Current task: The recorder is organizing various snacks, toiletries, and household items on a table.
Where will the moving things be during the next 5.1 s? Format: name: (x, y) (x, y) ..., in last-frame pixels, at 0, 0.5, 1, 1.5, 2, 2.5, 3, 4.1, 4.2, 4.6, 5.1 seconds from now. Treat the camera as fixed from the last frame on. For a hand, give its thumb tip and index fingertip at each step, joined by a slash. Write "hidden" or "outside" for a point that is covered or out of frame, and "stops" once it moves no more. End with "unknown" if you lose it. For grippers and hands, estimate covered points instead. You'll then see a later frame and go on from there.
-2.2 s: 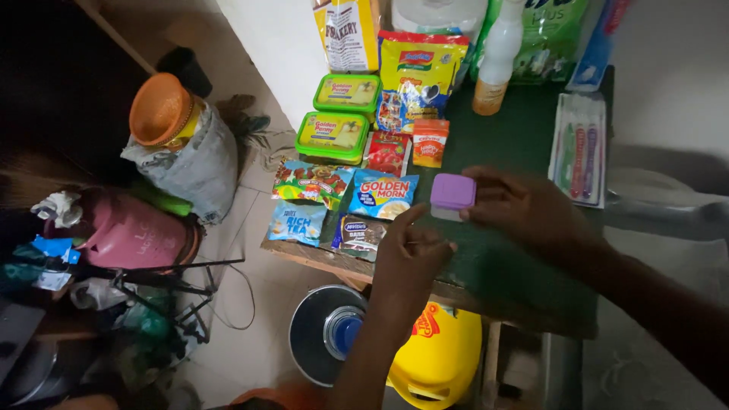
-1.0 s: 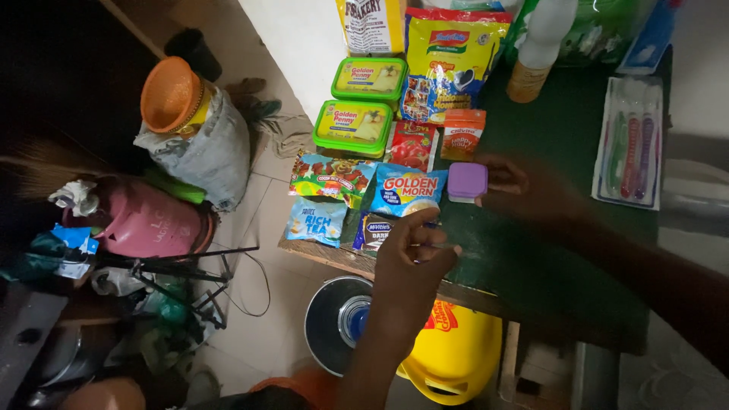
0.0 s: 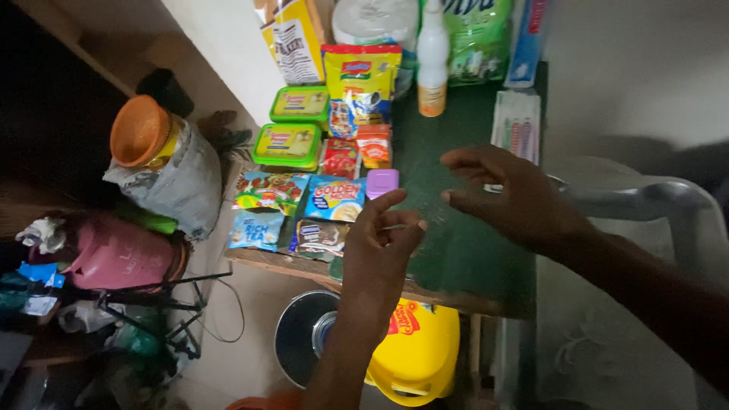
left hand: (422, 226)/(403, 197) (526, 249)/(495, 202) outside/(677, 255) outside outside outside outside outside outside outside outside
right hand: (445, 202)/(451, 163) (561, 230)/(554, 181) outside outside outside outside outside outside outside outside outside

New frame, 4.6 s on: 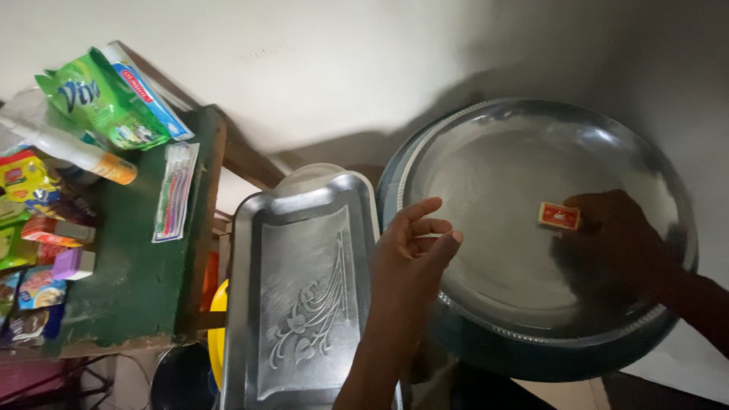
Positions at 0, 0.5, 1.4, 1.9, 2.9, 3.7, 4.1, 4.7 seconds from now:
red and yellow matchbox: (559, 216) (554, 217) (457, 260) (340, 309) (264, 314) (251, 317) (222, 354) (226, 360)
left hand: (458, 236)/(437, 204) (445, 240)/(425, 207) (370, 302)/(367, 251) (284, 342)/(317, 299) (177, 379)/(198, 291) (128, 395)/(190, 332) outside/(176, 337) outside/(180, 346)
right hand: (557, 236)/(574, 237) (564, 234)/(573, 211) (461, 301)/(473, 251) (340, 331)/(364, 284) (265, 348)/(294, 285) (231, 374)/(254, 308) (235, 394)/(242, 321) outside/(241, 337)

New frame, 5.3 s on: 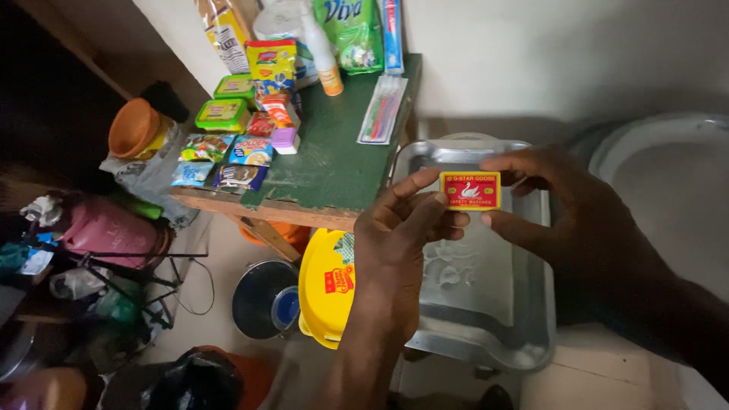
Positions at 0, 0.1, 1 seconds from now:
red and yellow matchbox: (470, 191) (446, 190) (305, 172)
left hand: (438, 197)/(438, 172) (413, 194)/(413, 175) (284, 193)/(288, 156)
right hand: (485, 227)/(493, 168) (460, 227)/(468, 172) (321, 199)/(322, 154)

